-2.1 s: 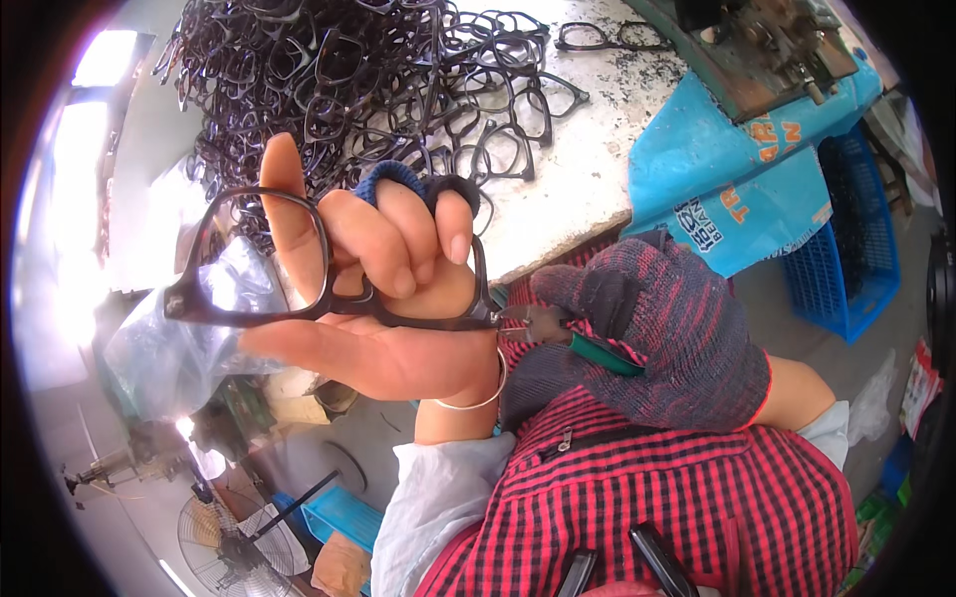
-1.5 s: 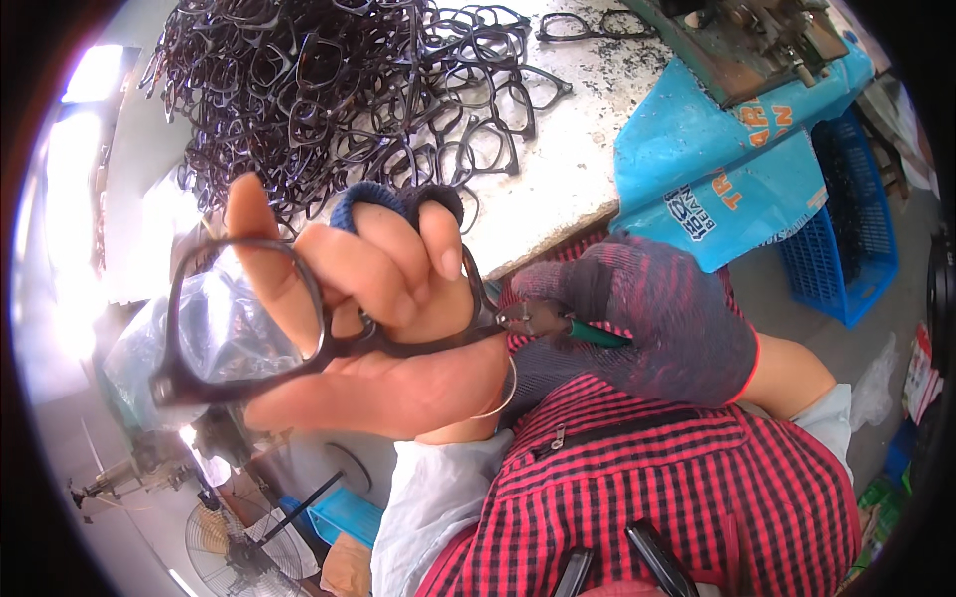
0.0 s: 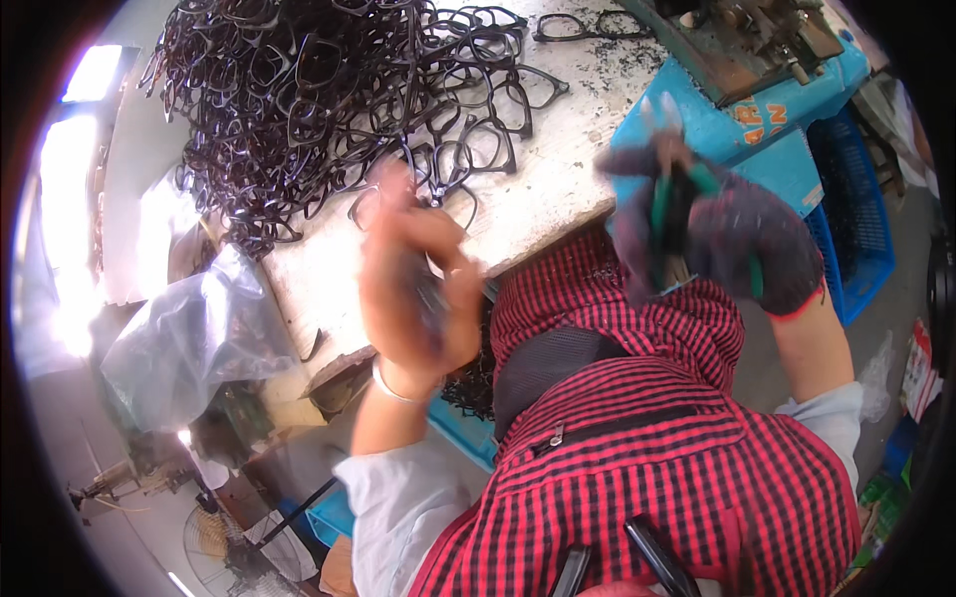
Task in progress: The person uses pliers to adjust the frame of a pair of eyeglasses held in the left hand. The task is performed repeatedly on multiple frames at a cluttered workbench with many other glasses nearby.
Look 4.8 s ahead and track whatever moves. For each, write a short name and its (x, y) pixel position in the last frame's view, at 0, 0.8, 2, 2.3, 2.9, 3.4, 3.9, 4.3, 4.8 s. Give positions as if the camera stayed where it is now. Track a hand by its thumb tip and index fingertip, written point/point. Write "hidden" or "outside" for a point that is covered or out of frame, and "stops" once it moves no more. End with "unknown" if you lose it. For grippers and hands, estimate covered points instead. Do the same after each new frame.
green-handled pliers: (680, 176) (588, 324) (587, 365) (574, 306) (580, 313) (608, 277) (570, 298) (731, 209) (687, 248)
dark eyeglass frame: (406, 254) (438, 231) (349, 262) (361, 272) (393, 221) (387, 217) (403, 222) (417, 392) hidden
left hand: (471, 254)/(444, 159) (318, 187)/(464, 114) (225, 336)/(296, 127) (225, 378)/(296, 137) (270, 217)/(408, 97) (249, 222)/(393, 82) (264, 231)/(405, 96) (402, 396)/(378, 341) (410, 160)/(392, 157)
right hand: (670, 289)/(610, 238) (607, 329)/(565, 283) (579, 380)/(550, 321) (583, 307)/(555, 238) (586, 320)/(545, 245) (590, 320)/(541, 262) (597, 299)/(557, 254) (743, 199)/(679, 168) (669, 300)/(643, 226)

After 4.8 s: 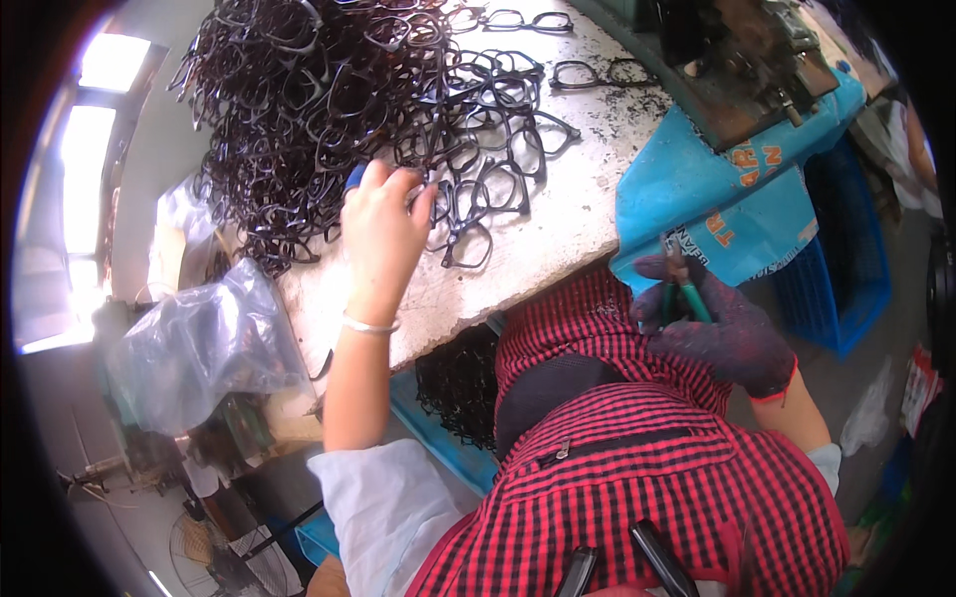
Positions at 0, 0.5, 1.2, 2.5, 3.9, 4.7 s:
green-handled pliers: (683, 287) (677, 274) (618, 282) (588, 321) (675, 299) (610, 325)
dark eyeglass frame: (418, 182) (434, 203) (480, 287) (499, 217) (547, 161) (505, 218)
left hand: (432, 194)/(416, 190) (444, 225)/(427, 216) (360, 229)/(427, 257) (416, 154)/(545, 125) (487, 263)/(441, 153) (412, 163)/(516, 115)
right hand: (666, 333)/(644, 266) (669, 308)/(647, 260) (646, 296)/(574, 288) (643, 320)/(603, 277) (659, 347)/(632, 302) (638, 327)/(611, 273)

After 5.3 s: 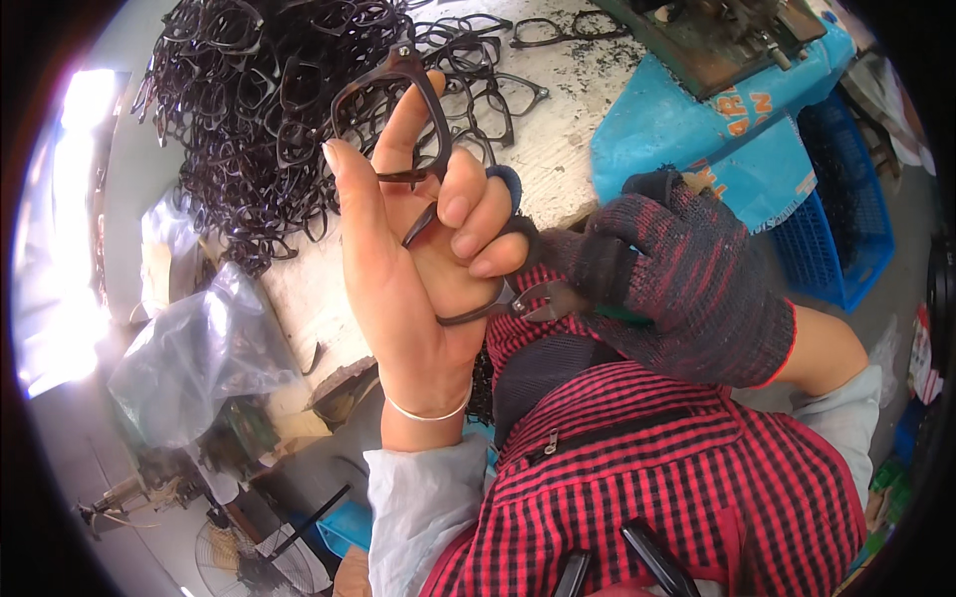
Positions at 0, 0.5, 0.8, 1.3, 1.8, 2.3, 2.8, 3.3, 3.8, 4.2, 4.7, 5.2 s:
green-handled pliers: (583, 304) (551, 305) (535, 306) (571, 365) (512, 290) (509, 283) (558, 290) (693, 207) (679, 260) (570, 309) (558, 308) (539, 303)
dark eyeglass frame: (436, 194) (399, 221) (381, 224) (292, 276) (317, 352) (332, 264) (378, 212) hidden hidden hidden hidden hidden
dark eyeglass frame: hidden hidden hidden hidden hidden hidden hidden hidden (365, 45) (385, 210) (382, 207) (379, 217)
left hand: (320, 150)/(435, 76) (257, 196)/(390, 79) (229, 216)/(359, 84) (193, 377)/(202, 183) (241, 481)/(170, 270) (225, 318)/(268, 156) (279, 195)/(377, 102) (345, 294)/(327, 258) (378, 61)/(366, 63) (265, 186)/(397, 87) (250, 176)/(406, 81) (257, 184)/(413, 88)
right hand: (605, 305)/(561, 253) (601, 282)/(553, 223) (596, 261)/(564, 211) (557, 376)/(573, 338) (565, 310)/(552, 255) (560, 268)/(535, 223) (568, 284)/(537, 237) (696, 238)/(635, 191) (664, 312)/(635, 247) (582, 332)/(550, 261) (592, 315)/(565, 259) (589, 292)/(552, 249)

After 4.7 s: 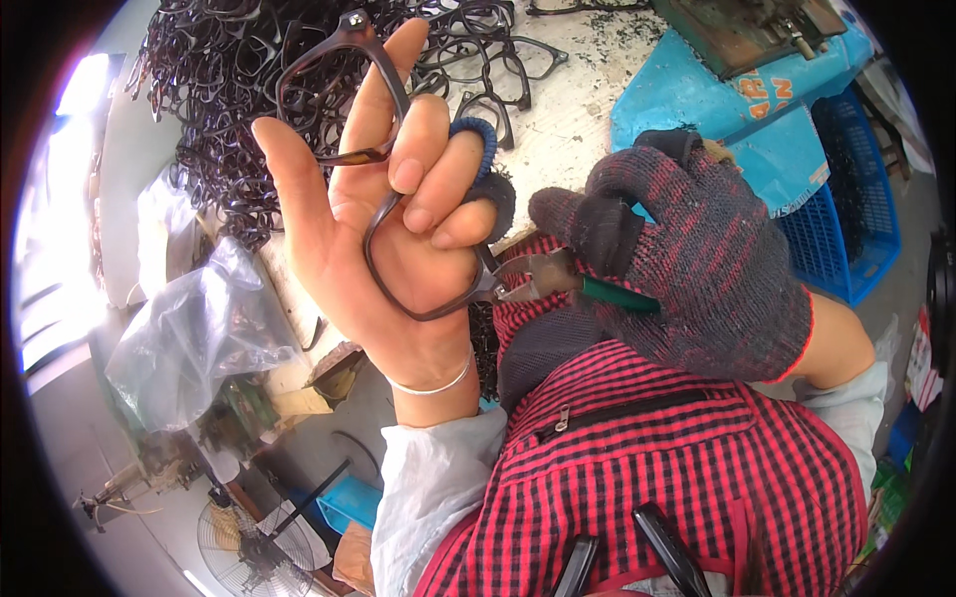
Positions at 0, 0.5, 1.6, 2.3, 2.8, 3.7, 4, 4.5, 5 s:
green-handled pliers: (580, 285) (559, 280) (585, 298) (581, 290) (679, 284) (547, 284) (568, 301) (550, 320) (561, 307)
dark eyeglass frame: (394, 172) (391, 183) (305, 306) (336, 325) (477, 236) (405, 172) (301, 243) (286, 392) (293, 325)
left hand: (247, 140)/(423, 39) (254, 147)/(430, 45) (197, 450)/(176, 174) (227, 468)/(178, 206) (540, 265)/(354, 173) (328, 126)/(415, 87) (219, 281)/(301, 214) (259, 482)/(305, 352) (238, 424)/(310, 309)
right hand: (614, 294)/(589, 233) (612, 270)/(575, 223) (595, 346)/(576, 289) (598, 294)/(558, 217) (679, 318)/(659, 270) (615, 290)/(581, 219) (580, 321)/(546, 258) (591, 312)/(559, 254) (580, 302)/(547, 248)

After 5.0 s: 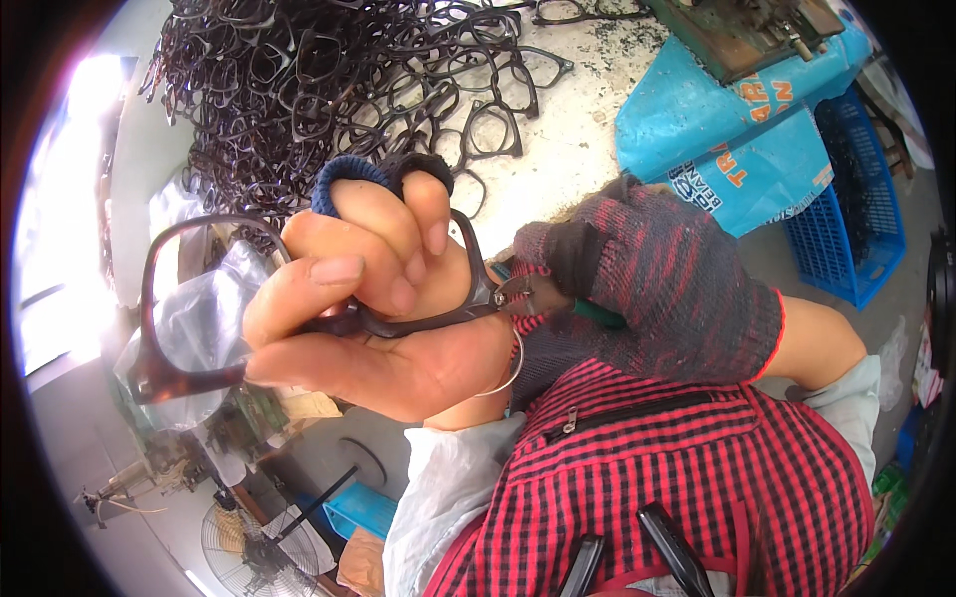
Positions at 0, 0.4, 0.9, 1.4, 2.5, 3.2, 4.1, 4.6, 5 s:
green-handled pliers: (568, 304) (621, 256) (656, 227) (694, 229) (556, 261) (585, 304) (596, 302) (694, 306) (636, 277)
dark eyeglass frame: hidden hidden hidden (457, 93) (436, 196) (436, 196) (379, 283) (504, 241) (489, 191)
left hand: (257, 403)/(336, 287) (261, 366)/(320, 307) (393, 205)/(386, 184) (443, 82)/(426, 93) (365, 141)/(407, 110) (360, 109)/(426, 103) (220, 315)/(289, 238) (560, 275)/(551, 227) (388, 145)/(507, 85)
right hand: (586, 300)/(553, 247) (596, 317)/(559, 260) (644, 289)/(611, 212) (683, 261)/(653, 217) (568, 294)/(528, 216) (621, 312)/(579, 263) (602, 310)/(576, 254) (687, 345)/(660, 324) (631, 272)/(617, 217)

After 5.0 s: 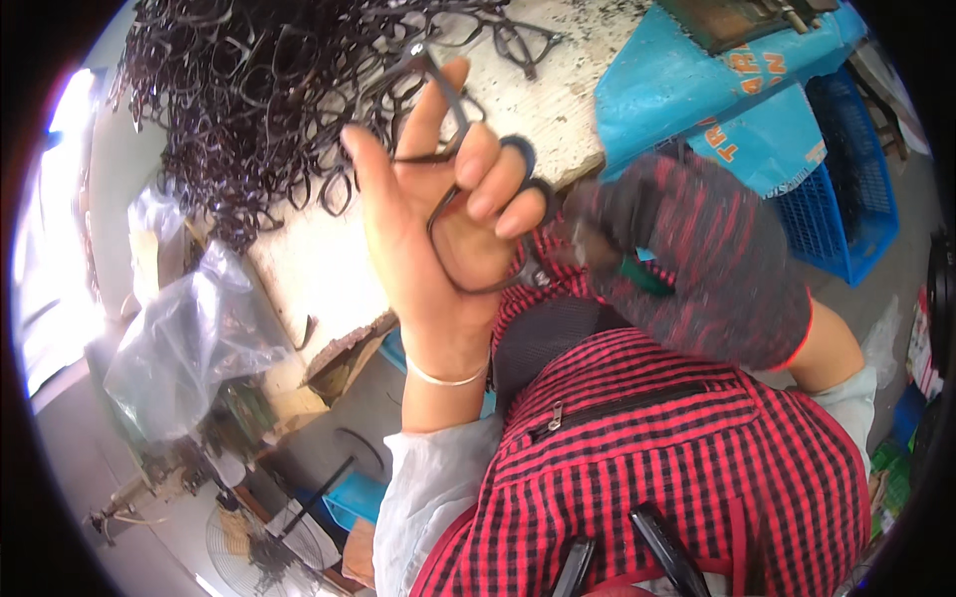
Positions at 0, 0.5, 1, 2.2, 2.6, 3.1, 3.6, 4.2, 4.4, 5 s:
green-handled pliers: (620, 264) (580, 285) (595, 291) (542, 280) (558, 346) (515, 267) (513, 260) (612, 203) (671, 209) (540, 309)
dark eyeglass frame: (451, 176) (433, 178) (379, 195) (373, 195) (282, 278) (312, 320) (336, 241) hidden hidden hidden
dark eyeglass frame: (434, 148) (434, 148) (434, 148) (434, 148) (434, 148) (434, 148) (434, 148) (434, 148) (431, 163) (378, 211)
left hand: (338, 136)/(467, 60) (304, 133)/(463, 50) (242, 179)/(383, 47) (212, 184)/(387, 23) (160, 380)/(170, 139) (205, 449)/(168, 183) (202, 296)/(268, 101) (443, 182)/(432, 147) (462, 166)/(447, 155) (262, 172)/(408, 58)
right hand: (615, 258)/(596, 198) (619, 272)/(583, 219) (599, 296)/(572, 241) (608, 233)/(588, 194) (591, 326)/(597, 308) (559, 277)/(570, 224) (560, 264)/(569, 222) (613, 273)/(564, 191) (664, 278)/(622, 196) (569, 316)/(537, 249)

